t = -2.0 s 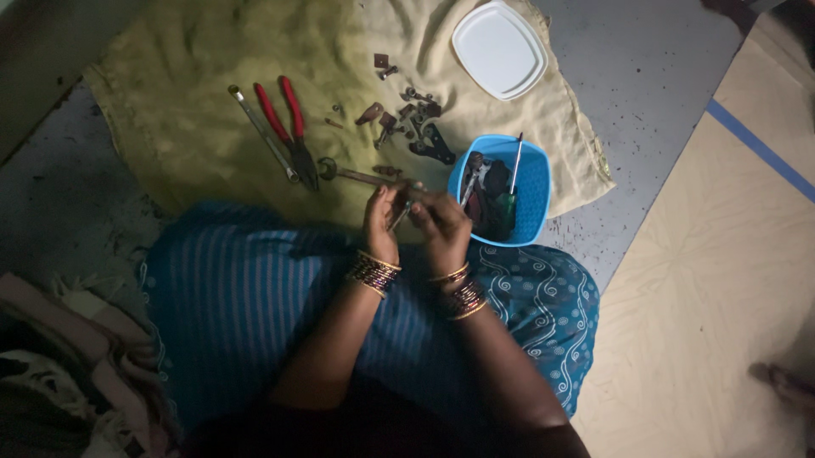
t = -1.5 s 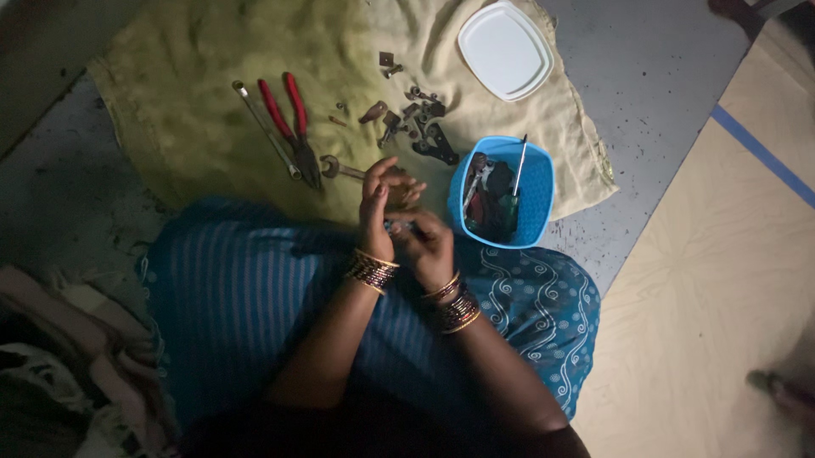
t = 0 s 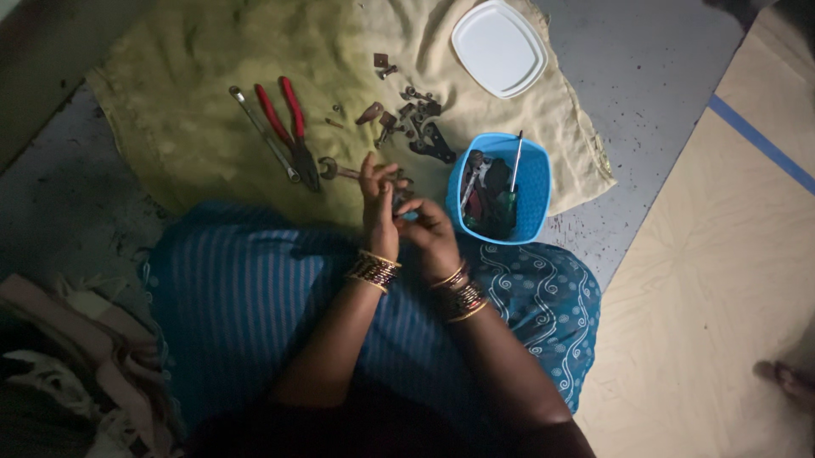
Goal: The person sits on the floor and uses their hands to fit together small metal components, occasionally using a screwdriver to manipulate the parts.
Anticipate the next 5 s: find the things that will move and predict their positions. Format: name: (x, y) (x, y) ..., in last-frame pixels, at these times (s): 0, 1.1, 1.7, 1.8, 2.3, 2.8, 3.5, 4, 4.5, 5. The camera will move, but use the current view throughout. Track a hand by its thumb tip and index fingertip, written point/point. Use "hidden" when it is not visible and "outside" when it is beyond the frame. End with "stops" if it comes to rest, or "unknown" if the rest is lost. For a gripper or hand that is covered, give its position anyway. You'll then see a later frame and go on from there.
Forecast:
small blue-grey piece: (404, 209) (447, 198) (450, 198) (451, 198) (453, 198) (473, 196) (443, 198) (438, 200) (422, 202) (428, 202)
long thin metal bolt: (396, 204) hidden hidden hidden hidden (424, 196) (433, 199) (430, 198) (415, 201) (421, 204)
left hand: (385, 184)/(373, 155) (393, 185)/(400, 177) (428, 224)/(434, 210) (431, 220)/(434, 213) (427, 220)/(434, 203) (421, 198)/(421, 192) (428, 205)/(430, 194) (419, 214)/(425, 193) (412, 203)/(413, 192) (415, 208)/(419, 195)
right hand: (404, 226)/(403, 212) (444, 201)/(448, 191) (445, 195)/(439, 202) (444, 193)/(436, 203) (441, 193)/(452, 189) (478, 190)/(478, 187) (443, 200)/(449, 196) (440, 199)/(443, 197) (429, 199)/(433, 199) (433, 191)/(433, 193)

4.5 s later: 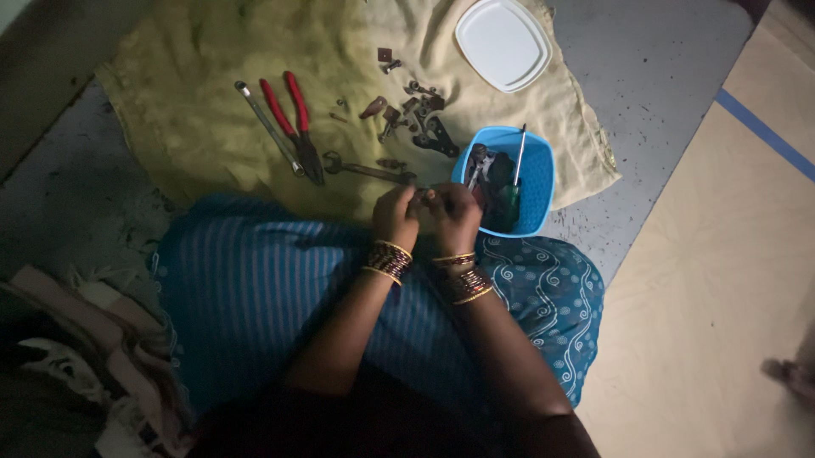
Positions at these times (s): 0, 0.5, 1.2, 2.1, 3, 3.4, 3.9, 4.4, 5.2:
small blue-grey piece: (424, 197) (431, 198) hidden (568, 161) hidden hidden hidden (454, 186) (456, 183)
long thin metal bolt: (418, 196) (424, 200) hidden (529, 169) hidden hidden hidden hidden hidden
short rusty bolt: (391, 163) (391, 163) (391, 163) (391, 163) (391, 163) (396, 160) (403, 157) (410, 153) (438, 183)
left hand: (415, 198)/(416, 187) (418, 204)/(422, 190) (423, 204)/(422, 194) (409, 198)/(403, 189) (370, 122)/(368, 119) (395, 172)/(406, 162) (394, 165)/(396, 164) (424, 164)/(413, 150) (439, 191)/(439, 172)
right hand: (431, 195)/(436, 194) (436, 187)/(435, 189) (440, 192)/(437, 191) (548, 152)/(553, 151) (490, 182)/(505, 176) (472, 164)/(467, 152) (397, 218)/(402, 200) (459, 183)/(452, 183) (457, 184)/(457, 174)

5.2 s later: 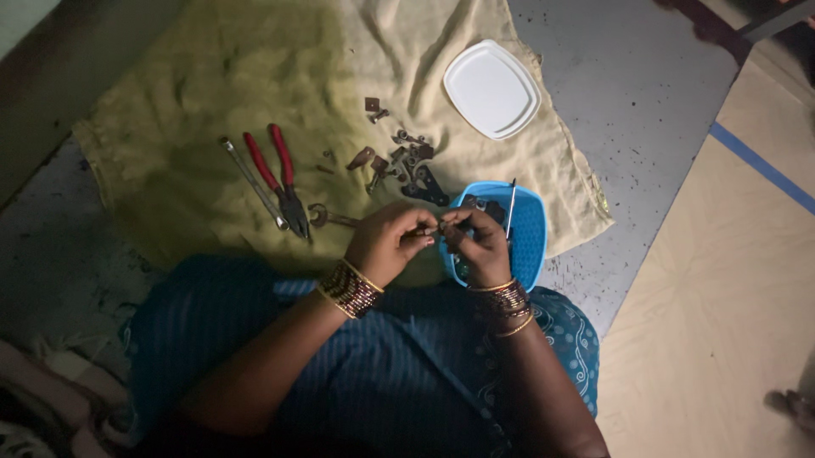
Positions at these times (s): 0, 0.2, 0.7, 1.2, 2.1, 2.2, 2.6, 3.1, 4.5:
small blue-grey piece: (447, 229) (445, 228) (439, 233) (434, 233) (440, 232) (439, 232) (443, 225) (421, 217) (437, 225)
short rusty bolt: (429, 230) (432, 226) (428, 224) (424, 220) (430, 225) (430, 226) (427, 219) (408, 208) (420, 222)
left hand: (430, 241)/(429, 223) (435, 234)/(428, 219) (427, 229)/(425, 222) (424, 227)/(421, 210) (428, 229)/(429, 217) (430, 230)/(433, 216) (428, 231)/(429, 210) (408, 217)/(406, 200) (416, 226)/(417, 216)
right hand: (448, 230)/(447, 220) (450, 229)/(448, 220) (437, 230)/(436, 223) (435, 224)/(431, 227) (442, 225)/(440, 224) (441, 224)/(438, 226) (440, 223)/(439, 216) (428, 224)/(427, 205) (426, 229)/(438, 224)

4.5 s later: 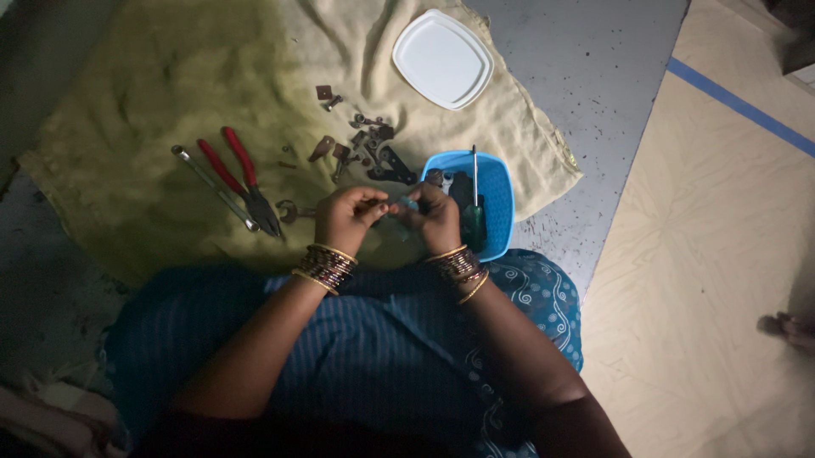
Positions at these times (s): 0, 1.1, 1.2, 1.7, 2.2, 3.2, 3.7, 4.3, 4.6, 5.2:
small blue-grey piece: (405, 205) (394, 202) (401, 205) (409, 201) (390, 186) (393, 221) (387, 211) (395, 216) (388, 223) (405, 232)
short rusty bolt: (387, 204) (381, 200) (386, 203) (388, 193) (379, 184) (373, 202) (371, 211) (384, 224) (376, 226) (394, 233)
left hand: (383, 208)/(383, 198) (379, 197)/(381, 196) (383, 198)/(384, 199) (385, 199)/(383, 185) (380, 198)/(373, 169) (371, 228)/(368, 209) (364, 223)/(361, 209) (383, 233)/(374, 233) (366, 224)/(372, 238) (392, 244)/(386, 242)
right hand: (395, 210)/(405, 204) (387, 218)/(392, 191) (390, 215)/(398, 197) (402, 214)/(405, 195) (390, 207)/(391, 171) (379, 225)/(389, 225) (398, 216)/(391, 199) (391, 214)/(393, 209) (382, 226)/(385, 218) (406, 217)/(402, 228)

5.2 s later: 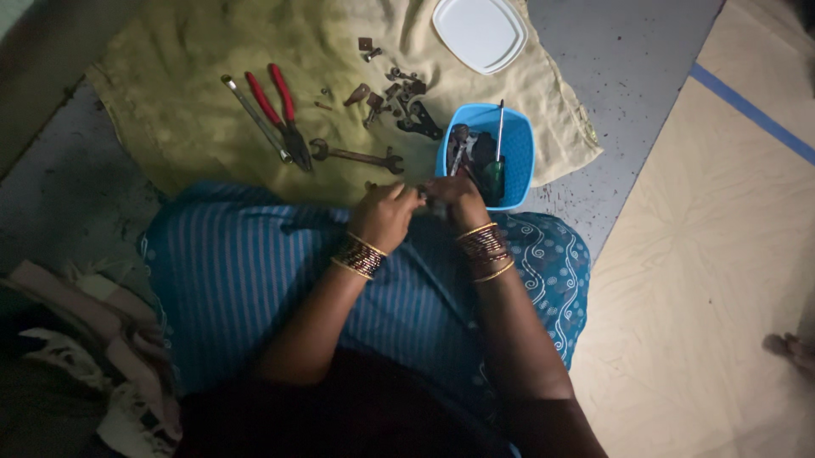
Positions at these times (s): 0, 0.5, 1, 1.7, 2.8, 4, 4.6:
small blue-grey piece: (429, 197) (432, 197) (435, 197) (420, 192) (450, 182) (418, 198) (436, 191)
left hand: (418, 203)/(412, 200) (389, 188)/(392, 208) (421, 195)/(408, 198) (387, 171)/(396, 191) (409, 188)/(412, 183) (402, 187)/(407, 194) (405, 177)/(411, 187)
right hand: (433, 183)/(427, 193) (403, 188)/(409, 182) (439, 178)/(431, 187) (422, 186)/(414, 177) (459, 172)/(460, 166) (420, 192)/(420, 189) (449, 176)/(440, 174)

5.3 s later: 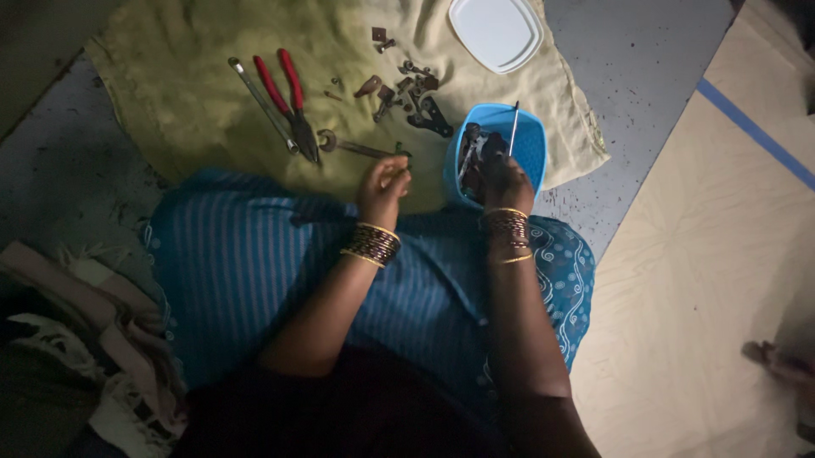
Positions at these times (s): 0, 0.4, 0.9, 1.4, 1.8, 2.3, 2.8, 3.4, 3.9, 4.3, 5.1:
small blue-grey piece: (492, 172) (482, 171) (472, 176) (462, 181) (453, 185) (448, 180) (423, 173) (430, 174) stops
short rusty bolt: hidden hidden hidden hidden (439, 175) (429, 178) (414, 176) (421, 178) stops
small dark nut: hidden (378, 185) (378, 185) (412, 181) (446, 178) hidden hidden hidden hidden hidden hidden
left hand: (407, 172)/(402, 160) (350, 143)/(354, 137) (332, 139)/(335, 139) (366, 143)/(371, 140) (433, 179)/(432, 161) (424, 181)/(423, 175) (415, 183)/(413, 170) (420, 183)/(420, 174) (419, 174)/(421, 166) (420, 176)/(423, 166) (425, 185)/(422, 175)
right hand: (509, 163)/(509, 156) (501, 166)/(497, 160) (411, 146)/(413, 140) (389, 187)/(398, 181) (457, 174)/(454, 175) (455, 170)/(454, 162) (428, 178)/(430, 160) (431, 175)/(435, 174) stops

